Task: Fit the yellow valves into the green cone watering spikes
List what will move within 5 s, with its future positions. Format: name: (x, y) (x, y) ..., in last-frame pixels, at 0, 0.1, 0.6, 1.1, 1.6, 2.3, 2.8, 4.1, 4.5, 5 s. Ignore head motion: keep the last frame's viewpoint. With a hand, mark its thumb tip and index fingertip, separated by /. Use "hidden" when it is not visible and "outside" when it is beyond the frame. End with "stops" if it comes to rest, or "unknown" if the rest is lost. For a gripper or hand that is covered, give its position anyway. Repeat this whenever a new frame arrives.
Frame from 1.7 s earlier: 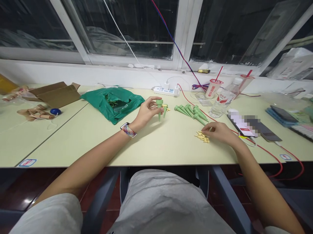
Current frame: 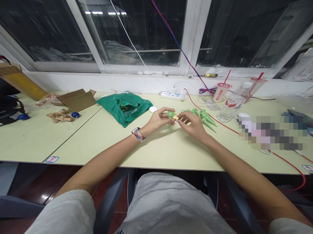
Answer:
green cone watering spike: hidden hidden (173, 111) (173, 111) (173, 111) (173, 111) (173, 111) (173, 111) (173, 111) (168, 109)
left hand: (176, 120)/(175, 112) (176, 120)/(175, 112) (176, 123)/(177, 116) (177, 124)/(176, 111) (178, 123)/(176, 116) (178, 122)/(176, 123) (180, 124)/(176, 124) (171, 117)/(171, 117) (166, 117)/(169, 117) (161, 114)/(165, 113)
right hand: (178, 119)/(179, 120) (181, 116)/(181, 124) (176, 124)/(180, 127) (178, 117)/(182, 126) (178, 118)/(180, 125) (177, 122)/(178, 125) (178, 118)/(179, 126) (177, 116)/(180, 124) (179, 119)/(179, 115) (161, 119)/(167, 110)

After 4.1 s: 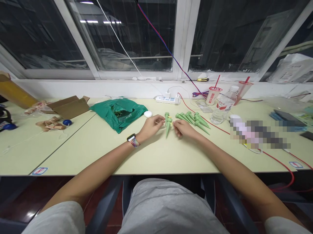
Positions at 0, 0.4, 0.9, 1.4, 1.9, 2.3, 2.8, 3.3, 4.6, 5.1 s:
green cone watering spike: (168, 127) (165, 112) stops
green cone watering spike: (167, 116) (167, 116) (162, 114) (159, 111) stops
green cone watering spike: (180, 117) (180, 117) (180, 117) (179, 117) (177, 118) (166, 115) (162, 118) (144, 112) (151, 117) (160, 124)
small yellow valve body: hidden hidden hidden hidden hidden hidden hidden (132, 140) (165, 132) (166, 122)
left hand: (165, 121)/(166, 122) (160, 122)/(164, 121) (155, 119)/(159, 118) (154, 118)/(158, 117) (153, 116)/(155, 115) (158, 117)/(158, 114) (159, 114)/(160, 110) (145, 103)/(143, 102) (152, 110)/(153, 108) (160, 119)/(162, 115)
right hand: (171, 121)/(175, 128) (173, 123)/(174, 119) (156, 123)/(162, 114) (164, 116)/(165, 109) (178, 118)/(175, 114) (167, 118)/(164, 109) (162, 122)/(163, 119) (139, 147)/(134, 147) (168, 133)/(165, 133) (166, 124)/(165, 123)

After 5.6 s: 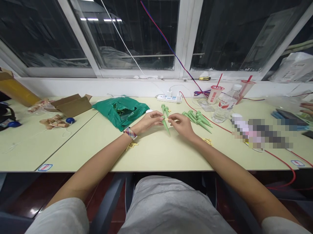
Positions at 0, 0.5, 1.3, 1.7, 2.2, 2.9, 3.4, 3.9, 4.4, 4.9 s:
green cone watering spike: (165, 125) (166, 126) (167, 125) (166, 122) (165, 123) (165, 123) (162, 119) (163, 118) (165, 122) (166, 122)
small yellow valve cap: hidden hidden hidden hidden hidden hidden (203, 134) (191, 127) (171, 119) (172, 118)
right hand: (169, 120)/(168, 120) (169, 122)/(168, 123) (169, 119)/(170, 118) (169, 118)/(172, 117) (168, 120)/(171, 119) (168, 120)/(170, 120) (204, 133)/(203, 134) (191, 129)/(191, 128) (171, 119)/(171, 120) (174, 118)/(174, 123)

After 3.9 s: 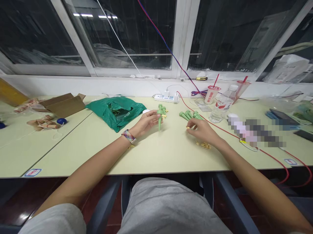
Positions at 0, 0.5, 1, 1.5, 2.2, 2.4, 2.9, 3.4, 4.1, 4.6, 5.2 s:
green cone watering spike: (160, 119) (163, 123) (164, 123) (163, 123) (164, 125) (164, 123) (165, 125) (162, 130) (165, 124) stops
small yellow valve body: (163, 116) (166, 120) (166, 119) (167, 120) (168, 124) hidden hidden hidden hidden (169, 121) (170, 122)
small yellow valve cap: (188, 127) (169, 120) (169, 119) (169, 120) (170, 125) (169, 124) hidden hidden hidden (171, 121) (173, 122)
left hand: (161, 116)/(159, 114) (163, 119)/(163, 116) (164, 119)/(164, 117) (164, 120)/(164, 118) (169, 125)/(167, 118) (170, 125)/(166, 117) (170, 126)/(168, 119) (170, 127)/(169, 125) (168, 127)/(167, 120) (169, 122)/(168, 117) (169, 123)/(169, 115)
right hand: (188, 130)/(188, 129) (168, 120)/(169, 120) (172, 118)/(172, 124) (175, 119)/(174, 125) (170, 127)/(171, 129) (170, 122)/(172, 132) (170, 121)/(174, 130) (169, 126)/(171, 130) (170, 117)/(176, 129) (169, 124)/(171, 126) (170, 124)/(172, 122)

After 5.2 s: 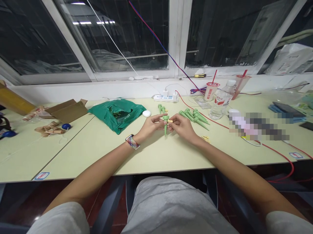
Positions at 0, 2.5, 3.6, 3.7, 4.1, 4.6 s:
green cone watering spike: (166, 125) (169, 109) stops
green cone watering spike: (184, 115) (184, 115) (184, 115) (184, 115) (182, 112) (171, 113)
small yellow valve body: (169, 122) (171, 109) stops
small yellow valve cap: (171, 122) (173, 110) stops

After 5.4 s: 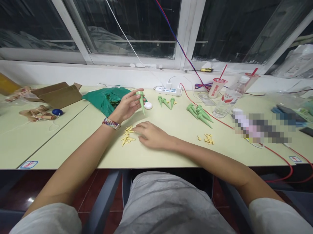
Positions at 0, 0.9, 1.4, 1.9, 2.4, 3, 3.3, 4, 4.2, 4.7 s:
green cone watering spike: (142, 102) (149, 108) (156, 117) (158, 121) (159, 123) (158, 117) (160, 119) stops
small yellow valve body: (133, 130) (163, 129) (163, 115) (161, 117) (162, 119) (163, 114) stops
left hand: (142, 96)/(143, 90) (149, 107)/(151, 99) (157, 115)/(158, 108) (160, 119)/(160, 112) (160, 122)/(159, 115) (159, 117)/(161, 108) (161, 117)/(162, 109) stops
right hand: (140, 136)/(133, 133) (165, 129)/(162, 129) (163, 114)/(168, 114) (162, 117)/(165, 117) (162, 119)/(164, 120) (162, 117)/(163, 114) (162, 117)/(164, 115) stops

